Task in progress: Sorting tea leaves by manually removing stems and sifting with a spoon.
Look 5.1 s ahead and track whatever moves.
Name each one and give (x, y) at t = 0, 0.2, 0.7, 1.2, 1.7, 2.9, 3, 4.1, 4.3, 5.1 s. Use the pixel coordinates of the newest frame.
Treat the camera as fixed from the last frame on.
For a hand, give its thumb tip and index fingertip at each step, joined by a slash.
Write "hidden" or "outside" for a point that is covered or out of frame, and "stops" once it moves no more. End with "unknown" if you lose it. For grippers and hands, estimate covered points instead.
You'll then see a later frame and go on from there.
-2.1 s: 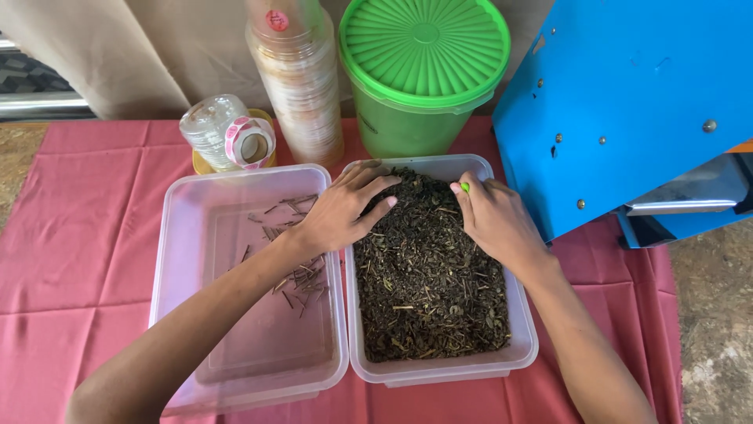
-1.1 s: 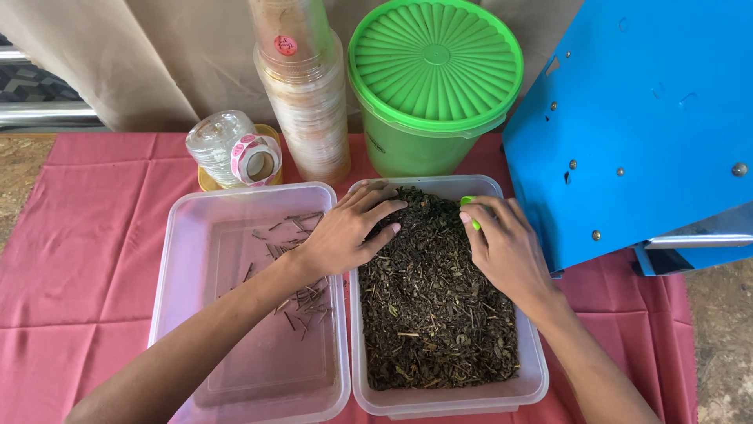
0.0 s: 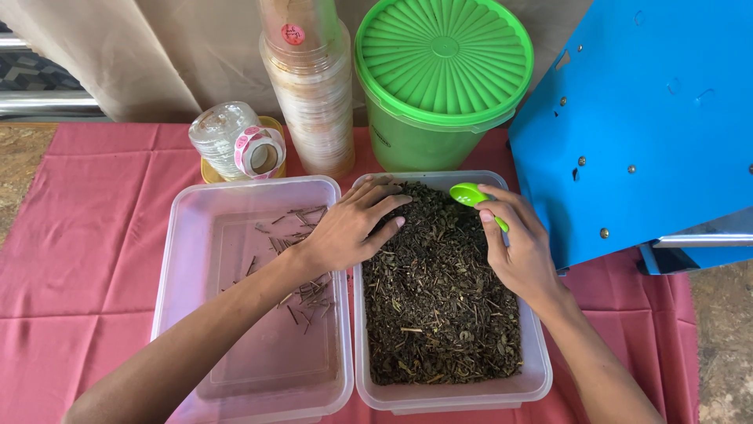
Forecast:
green plastic spoon: (478, 201) (481, 201) (472, 216) (478, 222) (514, 301) (488, 316) (485, 310) (500, 306) (509, 330) (482, 266)
right hand: (485, 210)/(476, 209) (482, 212)/(473, 209) (471, 216)/(465, 222) (489, 222)/(478, 234) (504, 295)/(521, 294) (477, 324)/(487, 326) (472, 314)/(486, 321) (491, 303)/(498, 311) (478, 316)/(516, 328) (483, 276)/(485, 284)

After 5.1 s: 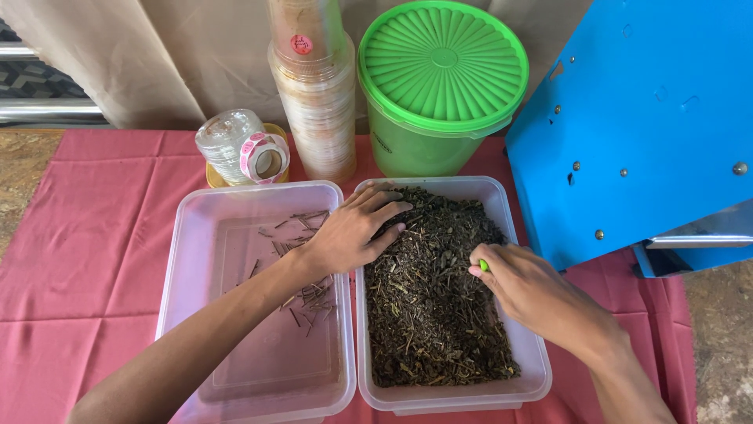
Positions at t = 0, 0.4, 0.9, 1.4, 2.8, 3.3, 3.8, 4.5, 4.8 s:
green plastic spoon: (482, 266) (467, 250) (423, 220) (407, 206) (425, 203) (427, 203) (424, 207) (421, 195) (397, 208)
left hand: (403, 227)/(411, 207) (398, 217)/(409, 200) (367, 196)/(391, 175) (370, 196)/(395, 178) (390, 215)/(402, 203) (391, 217)/(405, 205) (394, 226)/(408, 220) (379, 207)/(374, 211) (373, 205)/(369, 204)
right hand: (483, 276)/(485, 284) (479, 287)/(464, 283) (441, 245)/(421, 223) (429, 207)/(407, 196) (447, 197)/(436, 192) (446, 200)/(442, 203) (444, 201)/(437, 200) (437, 201)/(426, 188) (417, 214)/(403, 198)

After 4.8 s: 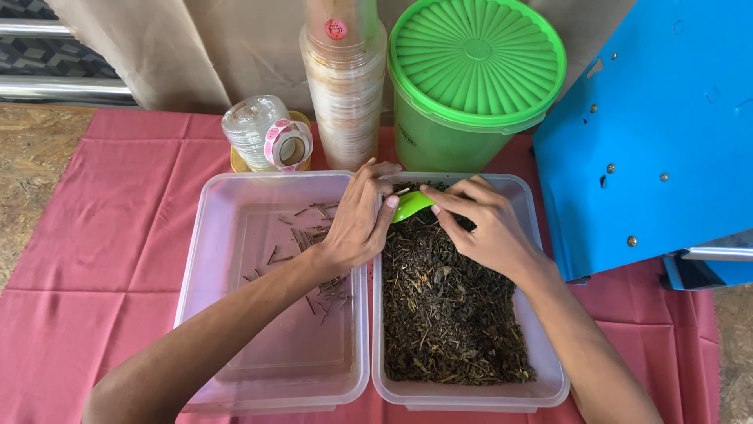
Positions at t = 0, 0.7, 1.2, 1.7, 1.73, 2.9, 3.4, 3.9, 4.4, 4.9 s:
green plastic spoon: (419, 203) (420, 208) (417, 222) (453, 230) (455, 230) (475, 228) (495, 275) (481, 273) (484, 273) (479, 282)
left hand: (394, 198)/(391, 197) (401, 201)/(398, 197) (404, 203)/(401, 200) (410, 208)/(405, 207) (410, 209)/(406, 207) (412, 214)/(409, 211) (423, 239)/(426, 238) (428, 250)/(433, 249) (426, 247)/(429, 248) (411, 247)/(412, 250)
right hand: (439, 209)/(425, 193) (435, 218)/(423, 209) (436, 231)/(415, 219) (468, 240)/(436, 223) (471, 238)/(438, 222) (499, 236)/(472, 215) (517, 271)/(505, 269) (500, 268)/(499, 277) (499, 271)/(500, 275) (494, 278)/(506, 291)

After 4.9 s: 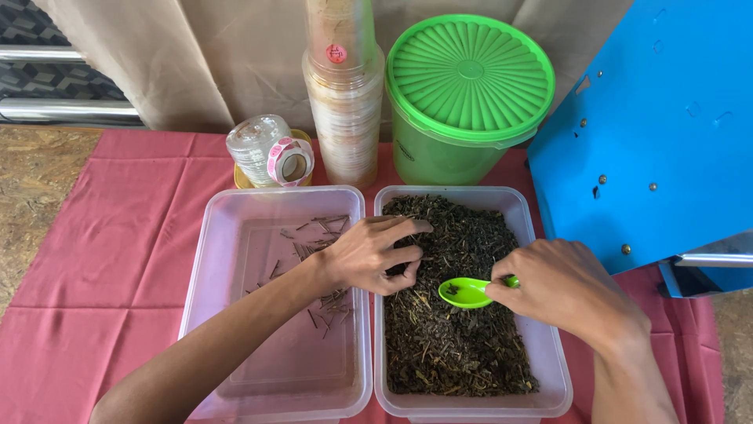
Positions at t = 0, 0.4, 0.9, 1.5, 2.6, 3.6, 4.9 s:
green plastic spoon: (478, 291) (476, 289) (465, 274) (464, 260) (472, 246) (425, 235) (344, 213)
left hand: (410, 257)/(411, 260) (417, 257)/(408, 261) (414, 256)/(410, 263) (423, 258)/(432, 254) (427, 238)/(431, 236) (321, 270)/(327, 264) (291, 241)/(293, 235)
right hand: (492, 287)/(505, 300) (495, 283)/(501, 294) (478, 271)/(491, 281) (483, 258)/(478, 251) (496, 237)/(486, 227) (444, 233)/(435, 224) (361, 220)/(359, 216)

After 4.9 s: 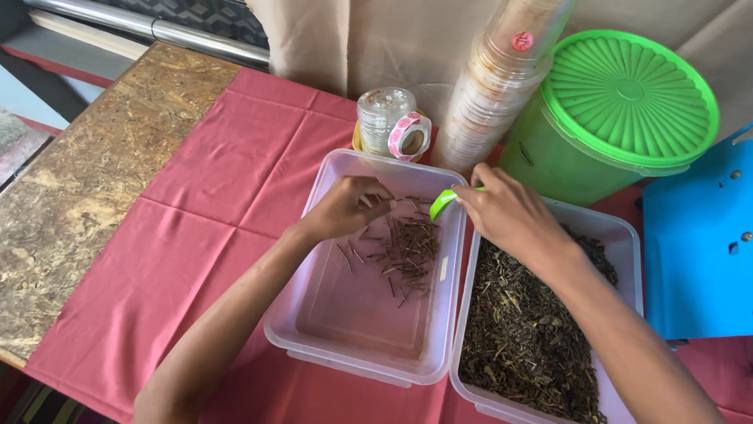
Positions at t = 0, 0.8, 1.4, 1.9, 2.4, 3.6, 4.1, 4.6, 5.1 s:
green plastic spoon: (451, 198) (418, 204) (410, 202) (419, 264) (392, 231) (379, 214) (404, 231) (413, 197) (428, 205)
pile of brown tea stems: (402, 247) (397, 259) (393, 256) (387, 251) stops
left hand: (393, 210)/(395, 205) (387, 189)/(389, 187) (381, 174)/(381, 175) (384, 181)/(385, 181) stops
right hand: (467, 209)/(464, 205) (441, 211)/(444, 210) (417, 212)/(441, 219) (433, 257)/(435, 253) (421, 227)/(438, 229) (408, 231)/(414, 235) (436, 244)/(444, 260) (431, 206)/(438, 216) (442, 219)/(455, 224)

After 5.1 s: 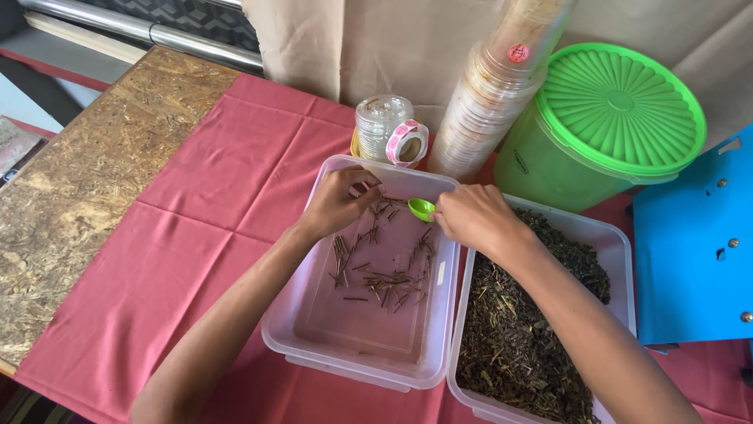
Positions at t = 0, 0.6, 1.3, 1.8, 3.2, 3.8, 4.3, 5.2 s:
green plastic spoon: (426, 211) (366, 247) (400, 248) (404, 209) (439, 242) (411, 207) (344, 256) (485, 234)
left hand: (384, 192)/(383, 192) (382, 195)/(382, 193) (382, 198)/(384, 199) (385, 200)/(386, 203) (383, 206)/(384, 207) (380, 190)/(379, 189) (370, 174)/(368, 177) (382, 190)/(382, 192)
right hand: (440, 225)/(453, 230) (400, 260)/(392, 257) (423, 258)/(414, 255) (427, 227)/(426, 227) (464, 228)/(448, 234) (439, 217)/(420, 205) (361, 259)/(356, 251) (503, 238)/(496, 225)

